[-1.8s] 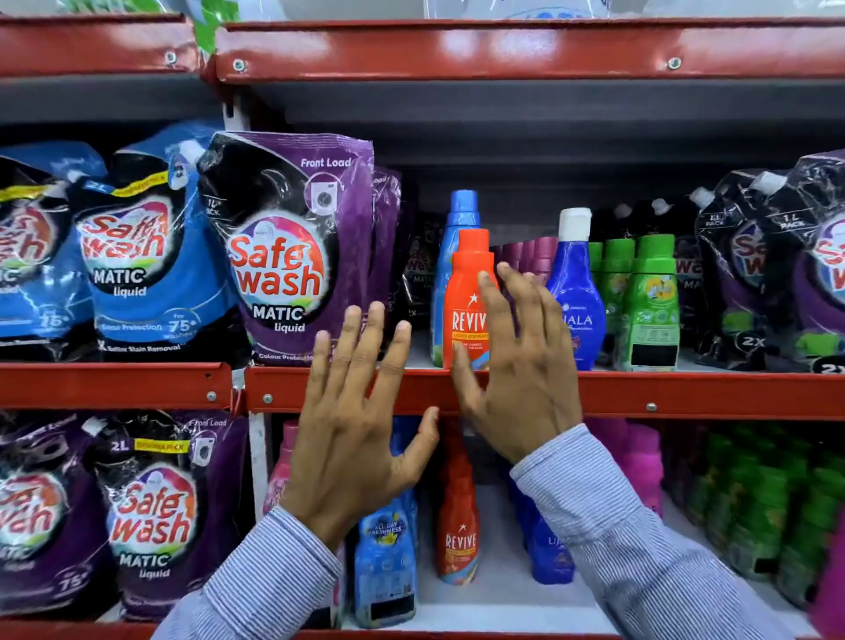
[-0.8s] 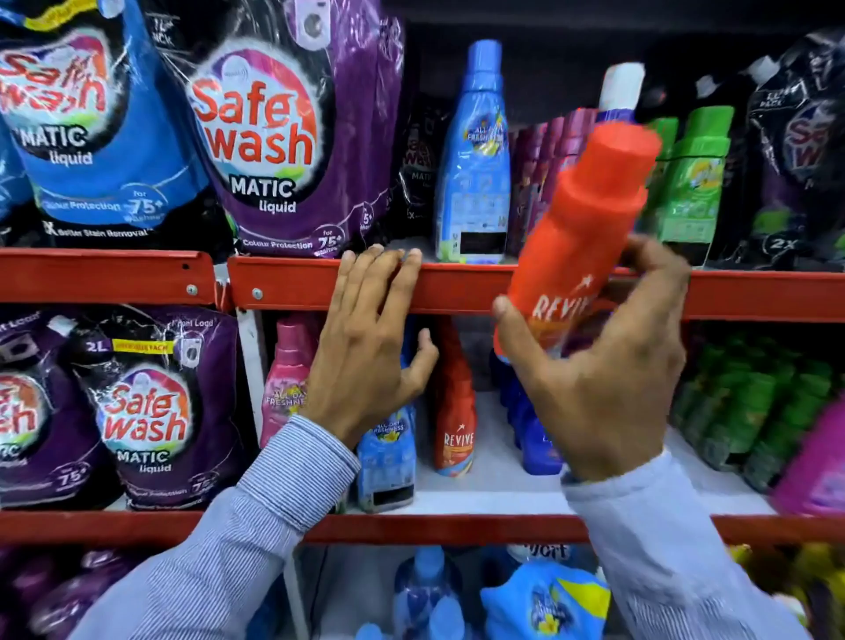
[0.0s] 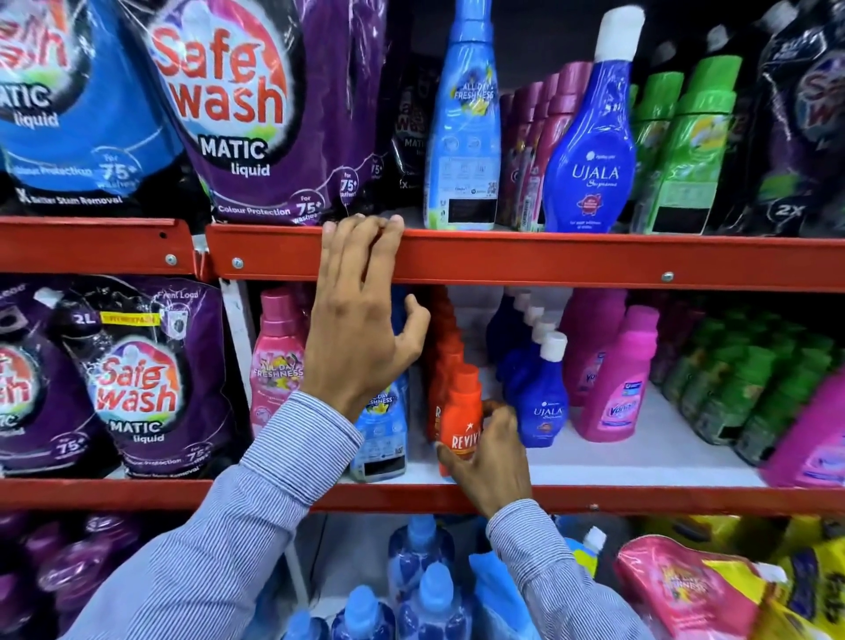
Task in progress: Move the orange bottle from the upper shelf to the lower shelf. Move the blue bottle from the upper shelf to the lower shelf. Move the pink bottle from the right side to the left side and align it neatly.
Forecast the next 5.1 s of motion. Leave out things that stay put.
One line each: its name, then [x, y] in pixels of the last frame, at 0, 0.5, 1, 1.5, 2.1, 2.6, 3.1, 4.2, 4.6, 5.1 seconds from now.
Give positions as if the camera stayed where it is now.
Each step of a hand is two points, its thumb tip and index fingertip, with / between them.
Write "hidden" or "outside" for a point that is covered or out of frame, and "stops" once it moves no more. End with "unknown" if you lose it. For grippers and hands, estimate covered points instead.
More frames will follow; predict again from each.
dark blue Ujala bottle: [594, 135] [594, 135] [594, 135] [608, 132] [708, 242] [573, 403] [561, 416] stops
pink Vanish bottle: [816, 435] [816, 435] [816, 435] [816, 435] [816, 435] [816, 435] [816, 435] outside [844, 414] [716, 385]
left hand: [404, 294]/[387, 221] [414, 293]/[388, 219] [531, 296]/[517, 208] [535, 291]/[512, 215] [528, 286]/[514, 215] [530, 282]/[512, 214] [535, 287]/[518, 217] [663, 562]/[643, 484] [655, 556]/[642, 481] [610, 554]/[592, 489]
right hand: [436, 448]/[480, 412] [499, 404]/[528, 372] [591, 174]/[677, 134] [551, 178]/[644, 137] [632, 299]/[743, 248] [540, 436]/[597, 403] [528, 449]/[584, 422] [774, 450]/outside [787, 445]/outside [675, 427]/[734, 403]

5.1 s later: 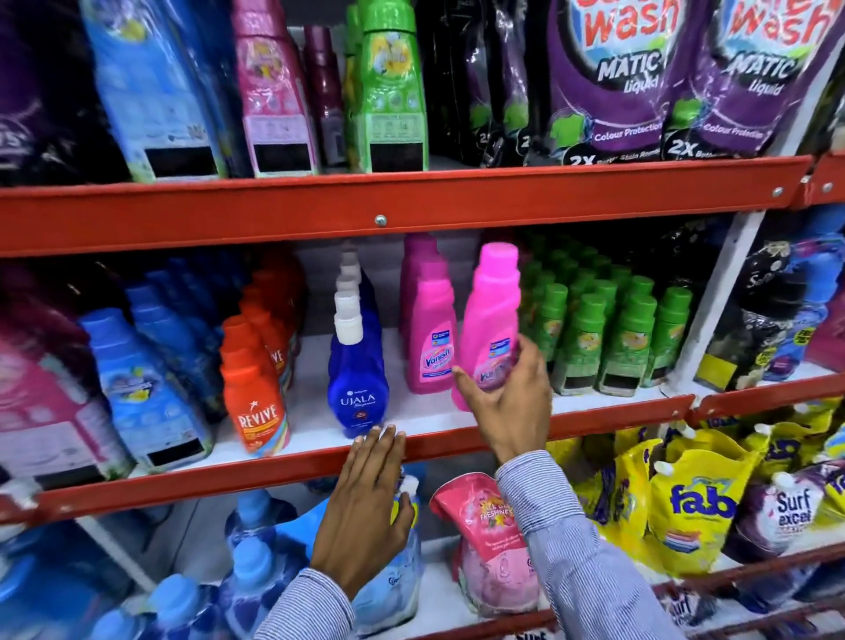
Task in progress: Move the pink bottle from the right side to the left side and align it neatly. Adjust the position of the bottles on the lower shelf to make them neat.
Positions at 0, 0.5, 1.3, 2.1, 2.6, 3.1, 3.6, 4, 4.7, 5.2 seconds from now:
pink Vanish bottle: [488, 326] [446, 346] stops
left hand: [404, 500]/[399, 441] [399, 501]/[396, 445] [260, 475]/[262, 446] [229, 464]/[225, 416] [229, 466]/[217, 415] [234, 466]/[228, 419] [339, 442]/[326, 396] [345, 440]/[330, 391] [339, 441]/[323, 396] [441, 433]/[420, 394]
right hand: [455, 371]/[515, 341] [420, 387]/[470, 357] [325, 442]/[324, 415] [277, 439]/[260, 405] [274, 441]/[263, 404] [334, 443]/[310, 428] [381, 424]/[397, 386] [392, 425]/[387, 387] [400, 424]/[393, 389] [488, 407]/[487, 376]

